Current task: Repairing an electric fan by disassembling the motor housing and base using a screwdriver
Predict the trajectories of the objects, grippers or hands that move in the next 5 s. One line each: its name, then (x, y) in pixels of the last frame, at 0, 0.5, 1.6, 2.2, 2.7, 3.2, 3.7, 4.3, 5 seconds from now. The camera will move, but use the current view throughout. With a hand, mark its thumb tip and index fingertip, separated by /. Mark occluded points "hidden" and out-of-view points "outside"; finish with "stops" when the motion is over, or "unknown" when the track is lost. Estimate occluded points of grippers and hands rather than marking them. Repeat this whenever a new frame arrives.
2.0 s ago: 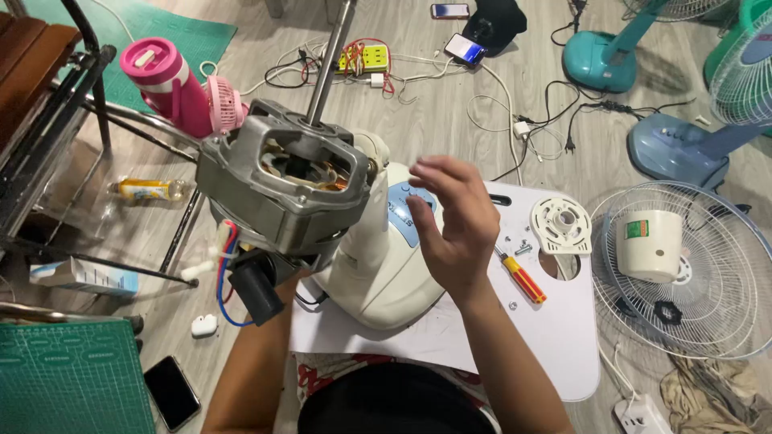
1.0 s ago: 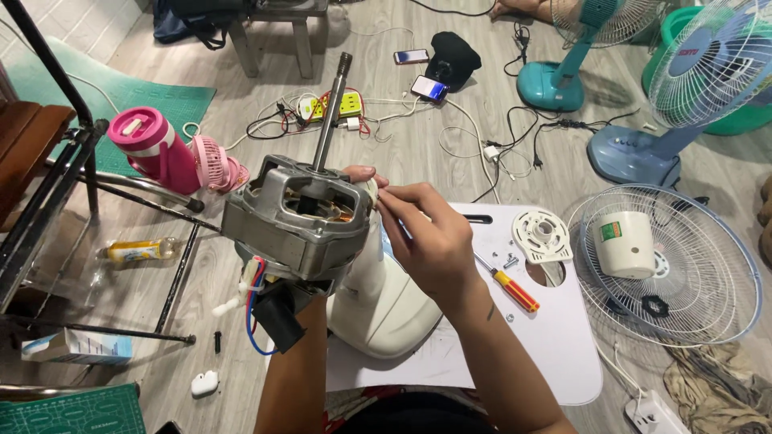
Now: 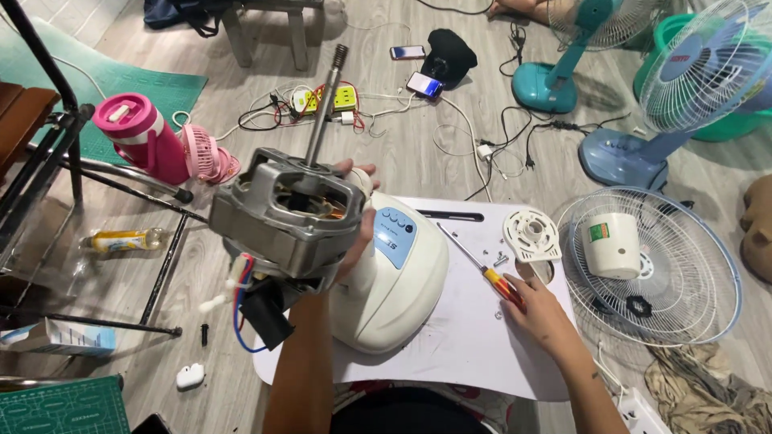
red and yellow screwdriver: (492, 276) (530, 272) (510, 289) (513, 279) (506, 294) (508, 288) (514, 280) (510, 285) (515, 272)
left hand: (370, 216)/(341, 163) (371, 201)/(341, 163) (369, 207)/(341, 168) (368, 208)/(338, 167) (364, 205)/(339, 166) (360, 203)/(330, 162) (361, 205)/(327, 164) stops
right hand: (505, 303)/(506, 276) (549, 296)/(546, 269) (522, 320)/(520, 279) (533, 303)/(542, 275) (565, 352)/(664, 345) (561, 378)/(665, 335) (593, 369)/(666, 315) (638, 361)/(619, 329) (560, 366)/(648, 311)

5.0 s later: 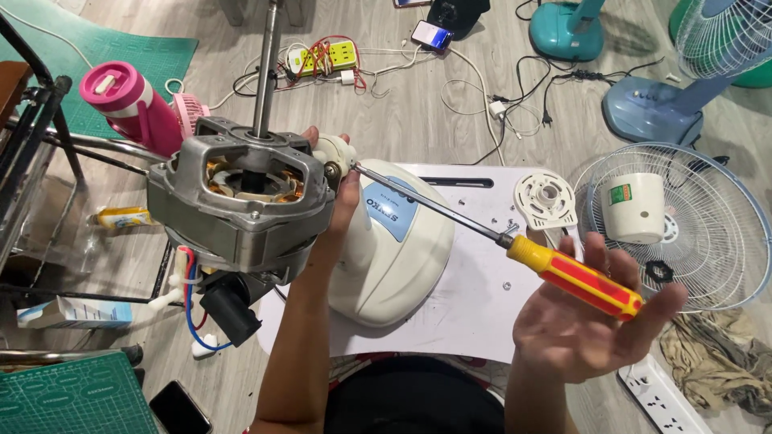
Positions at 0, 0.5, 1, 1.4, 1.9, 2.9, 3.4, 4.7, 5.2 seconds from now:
white Senko fan with exposed motor: (335, 212) (337, 212) (338, 212) (336, 215) (336, 212) (342, 213) (341, 214) (326, 211) (311, 210)
red and yellow screwdriver: (523, 250) (523, 260) (529, 249) (576, 230) (542, 260) (516, 244) stops
small dark screw: hidden hidden hidden hidden hidden (421, 317) (404, 329) (490, 220) (490, 220)
left hand: (352, 175)/(310, 131) (351, 172)/(309, 129) (348, 177)/(304, 136) (354, 169)/(312, 128) (361, 167)/(314, 130) (346, 184)/(304, 135) (357, 172)/(354, 155) (365, 218)/(351, 202) (341, 232)/(349, 201)
right hand: (572, 351)/(678, 294) (628, 339)/(681, 290) (659, 300)/(647, 268) (647, 271)/(697, 241) (578, 273)/(590, 271) (429, 239)/(426, 208) (399, 333)/(405, 326) (503, 286)/(500, 280) (484, 268)/(478, 263)

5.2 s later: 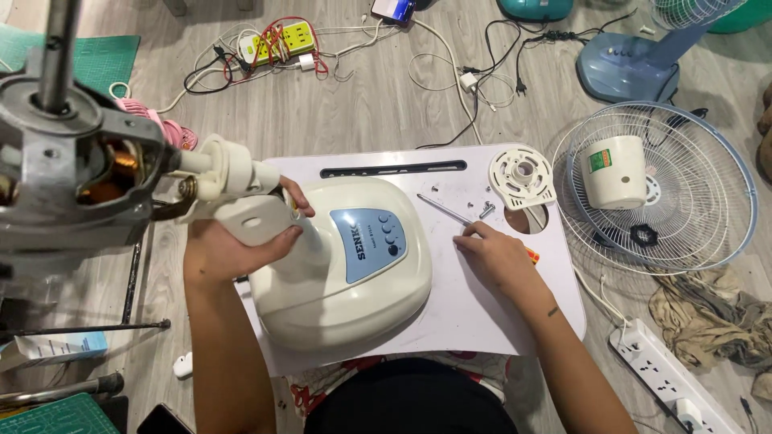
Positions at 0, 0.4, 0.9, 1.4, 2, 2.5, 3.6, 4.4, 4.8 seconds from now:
white Senko fan with exposed motor: (263, 215) (262, 192) (254, 186) (262, 188) (270, 189) (270, 194) (274, 165) (252, 184) (273, 196)
left hand: (299, 234)/(304, 200) (297, 216)/(296, 164) (262, 208)/(240, 95) (16, 211)/(63, 88) (138, 137)/(21, 31) (195, 156)/(64, 5) (246, 158)/(135, 76) (269, 149)/(186, 123) (288, 175)/(231, 116)
right hand: (463, 248)/(458, 243) (469, 238)/(460, 230) (451, 211)/(444, 206) (292, 219)/(301, 137) (267, 199)/(313, 150) (263, 210)/(329, 163) (284, 168)/(324, 142) (298, 260)/(287, 197) (281, 247)/(311, 186)

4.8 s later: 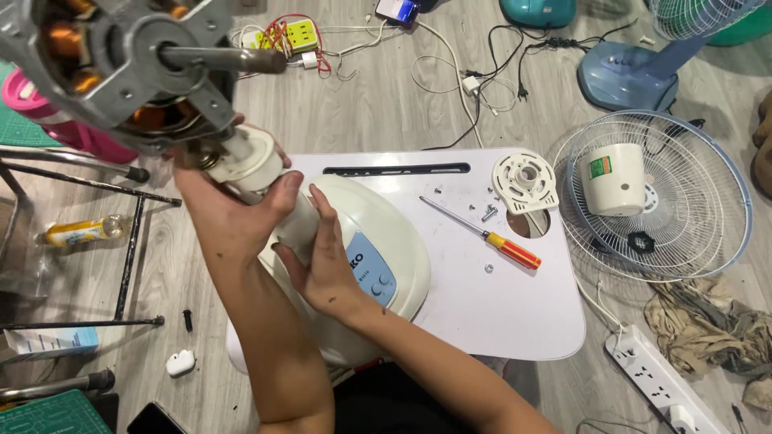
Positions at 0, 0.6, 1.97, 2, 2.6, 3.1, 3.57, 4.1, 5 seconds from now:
white Senko fan with exposed motor: (275, 199) (299, 168) (282, 164) (282, 163) (275, 171) (268, 166) (264, 166) (276, 165) (281, 168)
large silver bolt: (489, 215) hidden (321, 162) (320, 161) (286, 167) (279, 163) (284, 161) (300, 156) hidden
left hand: (291, 178)/(233, 116) (303, 188)/(308, 98) (243, 201)/(288, 104) (242, 200)/(286, 103) (237, 206)/(272, 107) (229, 198)/(247, 87) (239, 200)/(260, 81) (258, 213)/(271, 88) (217, 213)/(230, 95)
right hand: (281, 251)/(314, 189) (487, 210)/(486, 193) (342, 176)/(346, 166) (340, 176)/(344, 165) (307, 178)/(308, 163) (291, 176)/(295, 167) (297, 183)/(295, 164) (295, 166)/(320, 141) (309, 162)/(315, 149)

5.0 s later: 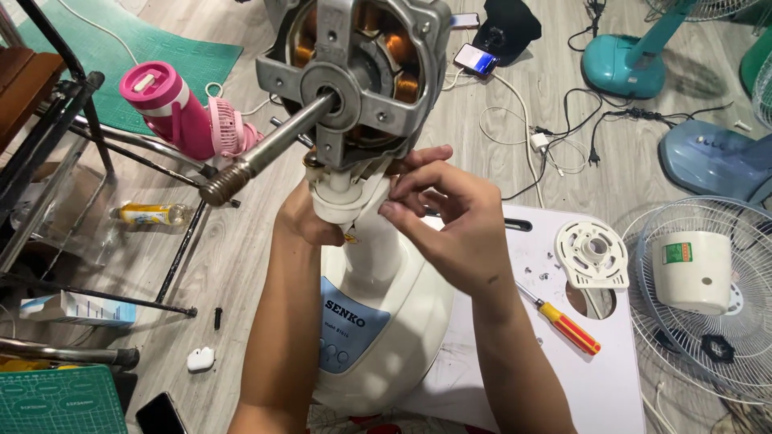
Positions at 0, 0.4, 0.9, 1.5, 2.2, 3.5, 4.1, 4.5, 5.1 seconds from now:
white Senko fan with exposed motor: (364, 223) (365, 214) (355, 223) (393, 237) (394, 228) (386, 224) (385, 227) (381, 225) (380, 222)
red and yellow screwdriver: (549, 311) (549, 311) (549, 311) (549, 311) (549, 311) (546, 308) (555, 317) (641, 280) (603, 237)
small silver nut: (539, 341) (539, 341) (532, 341) (525, 340) (391, 351) hidden hidden hidden hidden
left hand: (291, 252)/(332, 144) (325, 240)/(379, 143) (320, 241)/(381, 135) (385, 267)/(430, 174) (394, 338)/(394, 321) (353, 216)/(357, 212) (418, 243)/(364, 205) (413, 248)/(359, 207) (407, 249)/(358, 208)
right hand: (386, 215)/(396, 205) (383, 215)/(402, 210) (519, 319)/(519, 306) (520, 350)/(518, 327) (406, 341)/(410, 346) (551, 341)/(552, 328) (561, 342)/(562, 311) (644, 300)/(664, 264) (605, 258)/(615, 218)

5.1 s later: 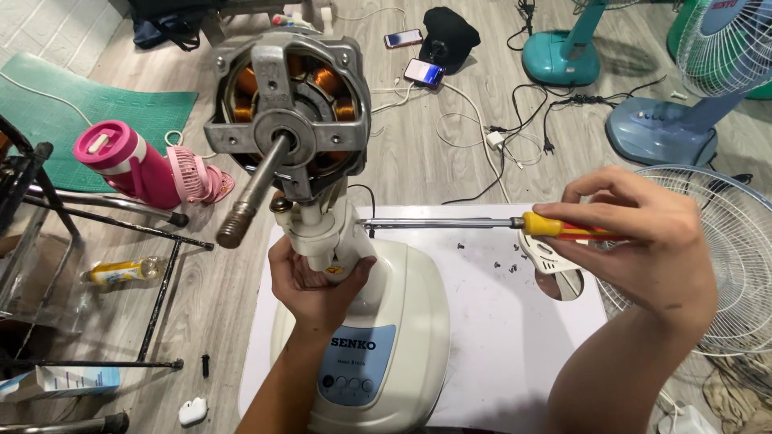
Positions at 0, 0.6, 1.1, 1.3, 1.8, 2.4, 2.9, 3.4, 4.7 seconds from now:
red and yellow screwdriver: (537, 224) (533, 236) (529, 232) (532, 237) (530, 230) (528, 240) (530, 243) (529, 239) (528, 237)
right hand: (545, 244)/(543, 205) (554, 256)/(564, 212) (552, 257)/(566, 211) (563, 256)/(556, 223) (567, 231)/(558, 214) (555, 259)/(568, 208) (553, 285)/(568, 207) (561, 290)/(576, 203) (576, 238)/(561, 225)

